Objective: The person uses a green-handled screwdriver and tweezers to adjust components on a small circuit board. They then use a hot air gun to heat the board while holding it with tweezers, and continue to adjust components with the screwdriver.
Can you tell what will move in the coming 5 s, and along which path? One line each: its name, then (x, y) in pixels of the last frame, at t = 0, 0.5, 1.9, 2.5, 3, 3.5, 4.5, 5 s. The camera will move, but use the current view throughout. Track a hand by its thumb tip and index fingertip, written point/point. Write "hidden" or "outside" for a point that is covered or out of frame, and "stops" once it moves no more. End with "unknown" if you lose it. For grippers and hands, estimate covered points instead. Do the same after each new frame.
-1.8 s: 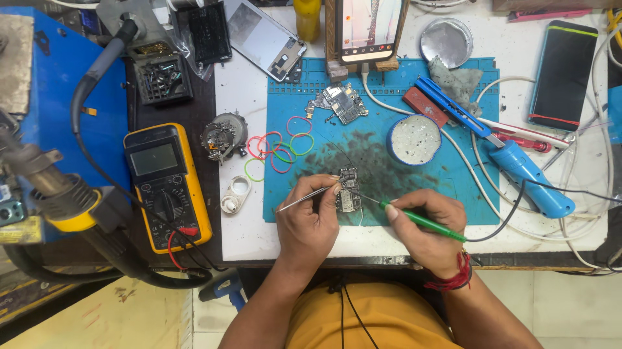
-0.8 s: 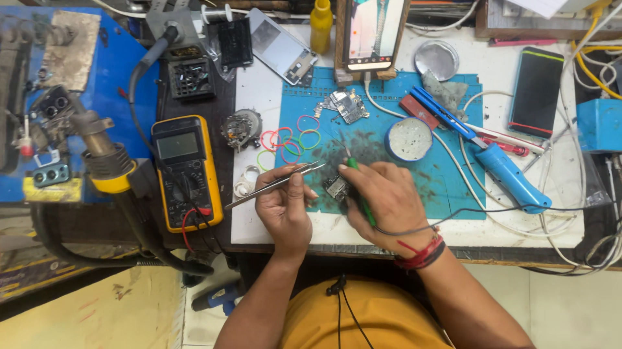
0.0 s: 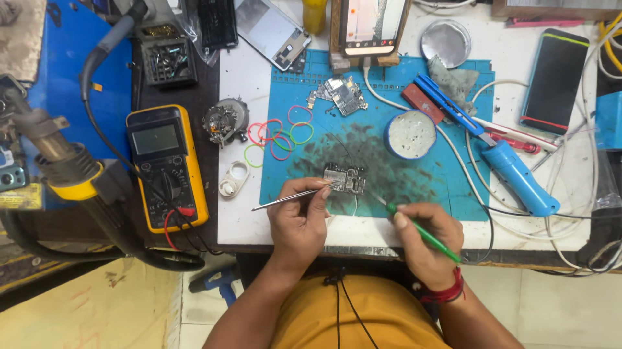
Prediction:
green-handled screwdriver: (421, 231) (409, 226) (411, 223) (411, 227) (410, 226) (412, 227) (416, 226) (417, 228)
metal tweezers: (290, 198) (300, 197) stops
right hand: (399, 215)/(400, 208) (386, 213)/(391, 209) (390, 211)/(393, 206) (386, 214)/(392, 209) (386, 214)/(392, 210) (387, 214)/(393, 212) (395, 211)/(400, 208) (395, 212)/(400, 211)

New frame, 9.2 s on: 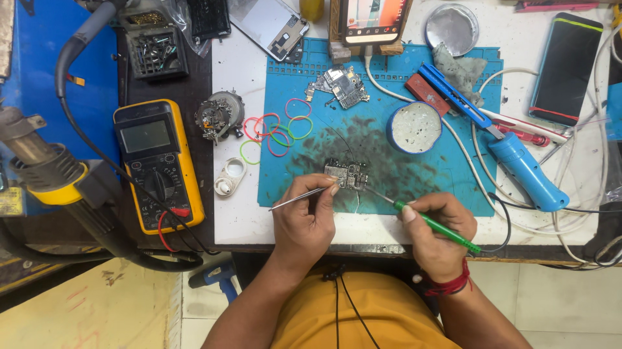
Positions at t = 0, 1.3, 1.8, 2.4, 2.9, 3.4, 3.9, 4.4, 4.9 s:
green-handled screwdriver: (433, 224) (430, 226) (441, 227) outside outside hidden hidden hidden hidden
metal tweezers: (302, 196) (313, 201) (315, 200) (309, 207) (313, 207) (314, 207) (429, 252) (450, 239) (459, 240)
left hand: (334, 186)/(328, 182) (340, 193)/(335, 189) (341, 194)/(337, 189) (341, 204)/(338, 194) (339, 206)/(333, 195) (347, 206)/(341, 198) (394, 299)/(388, 245) (409, 274)/(414, 254) (460, 270)/(461, 249)
right hand: (409, 208)/(414, 206) (404, 208)/(410, 208) (415, 210)/(420, 207) outside outside unknown

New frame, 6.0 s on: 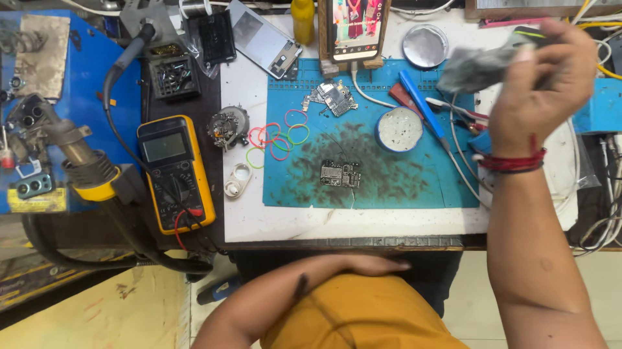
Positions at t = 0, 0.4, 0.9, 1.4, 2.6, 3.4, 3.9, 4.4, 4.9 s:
small black circuit board: (340, 174) (340, 174) (340, 174) (340, 174) (340, 174) (327, 173) stops
grey cleaning cloth: (476, 70) (400, 178) (356, 245) (355, 234) (370, 246) (338, 181) (341, 179) (350, 181) (344, 182)
left hand: (410, 267)/(411, 255) (325, 281)/(328, 259) (356, 242)/(354, 234) (340, 234)/(342, 230) (362, 238)/(362, 237) (320, 195)/(322, 169) (320, 195)/(323, 170) (322, 194)/(323, 169) (324, 196)/(327, 173)
right hand: (524, 57)/(524, 58) (427, 202)/(430, 203) (428, 192)/(434, 183) (369, 233)/(363, 222) (379, 239)/(369, 234) (347, 208)/(339, 186) (349, 208)/(341, 186) (357, 198)/(349, 182) (351, 203)/(344, 186)

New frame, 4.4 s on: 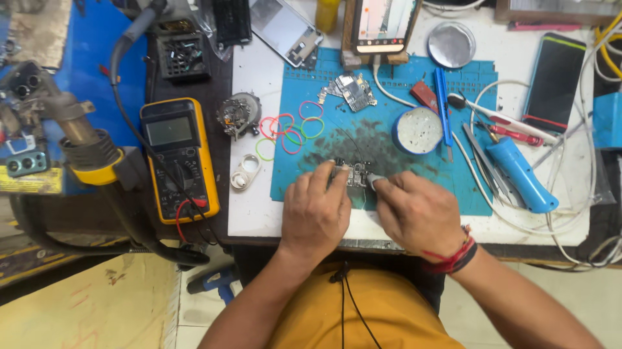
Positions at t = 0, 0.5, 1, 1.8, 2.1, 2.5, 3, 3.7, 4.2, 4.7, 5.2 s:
grey cleaning cloth: (374, 180) (367, 181) (366, 178) (381, 182) (368, 178) (364, 177) (373, 179) (390, 193) (559, 132) (562, 126) (562, 126)
black and yellow hot air gun: (97, 167) (97, 167) (97, 167) (97, 167) (97, 167) (97, 167) (97, 167) (97, 167) (97, 167) (106, 170) outside
left hand: (343, 193)/(347, 167) (345, 195)/(350, 171) (345, 194)/(349, 170) (346, 194)/(351, 170) (346, 193)/(351, 168) (344, 192)/(349, 169) (346, 192)/(350, 168) (349, 197)/(350, 173) (366, 205)/(342, 170) (155, 225)/(144, 231) outside
right hand: (381, 198)/(373, 181) (373, 203)/(367, 185) (372, 205)/(365, 185) (385, 195)/(378, 183) (375, 204)/(368, 184) (372, 206)/(366, 185) (379, 202)/(371, 184) (394, 207)/(392, 195) (545, 150)/(576, 138) (464, 186)/(475, 198) (380, 247)/(391, 246)

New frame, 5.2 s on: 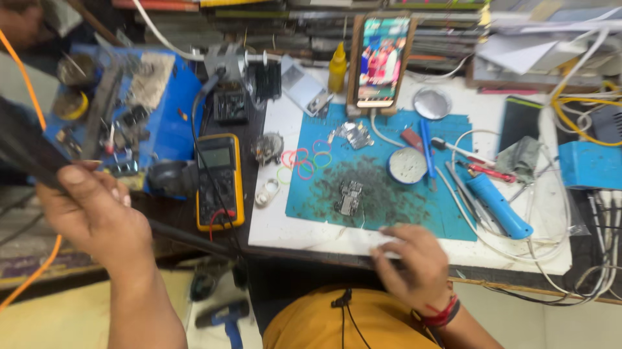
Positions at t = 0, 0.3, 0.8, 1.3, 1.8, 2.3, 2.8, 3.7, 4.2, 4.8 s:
metal tweezers: (466, 194) (466, 194) (466, 194) (466, 194) (481, 201) (496, 213) (438, 207) (423, 207) stops
black and yellow hot air gun: (15, 131) (48, 19) (373, 157) (344, 210) (339, 200) (340, 190) (346, 159) stops
left hand: (80, 183)/(100, 182) (161, 164)/(170, 158) (341, 259)/(324, 235) (297, 273)/(275, 228) (323, 199)/(314, 203) (325, 171)/(321, 182) (332, 117)/(327, 132) (340, 126)/(334, 138) stops
right hand: (376, 251)/(384, 248) (337, 276)/(340, 264) (340, 216)/(325, 192) (332, 275)/(328, 251) (487, 217)/(494, 210) (473, 213)/(480, 204) (415, 203)/(419, 191) (405, 201)/(408, 191) stops

